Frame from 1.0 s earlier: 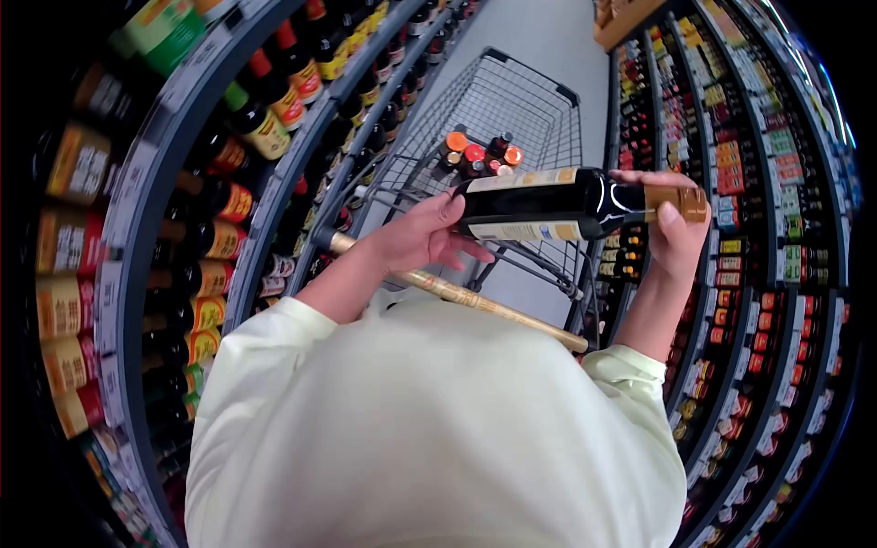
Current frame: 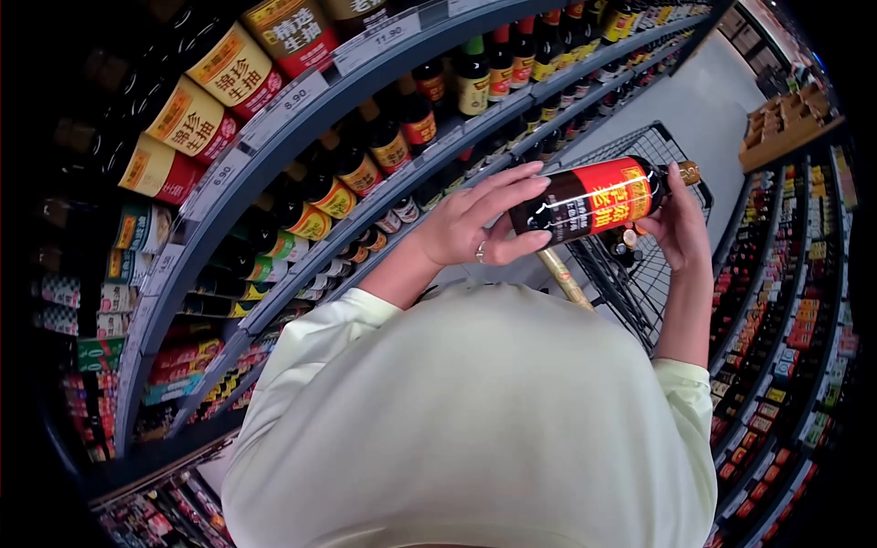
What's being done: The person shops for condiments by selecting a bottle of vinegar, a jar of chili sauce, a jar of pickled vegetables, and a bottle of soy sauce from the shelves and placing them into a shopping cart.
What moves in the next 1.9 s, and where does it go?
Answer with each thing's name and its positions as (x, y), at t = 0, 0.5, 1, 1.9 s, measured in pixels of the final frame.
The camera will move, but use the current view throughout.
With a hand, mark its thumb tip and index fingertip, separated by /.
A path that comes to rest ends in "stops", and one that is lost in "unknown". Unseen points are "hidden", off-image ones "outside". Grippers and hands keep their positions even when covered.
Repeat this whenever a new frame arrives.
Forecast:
dark soy sauce bottle with red label: (598, 200) (548, 136) (467, 90) (449, 93)
left hand: (529, 233)/(544, 203) (486, 205)/(479, 158) (467, 156)/(440, 110) (472, 140)/(435, 115)
right hand: (672, 162)/(644, 180) (579, 104)/(578, 103) (464, 91)/(465, 67) (434, 79)/(444, 70)

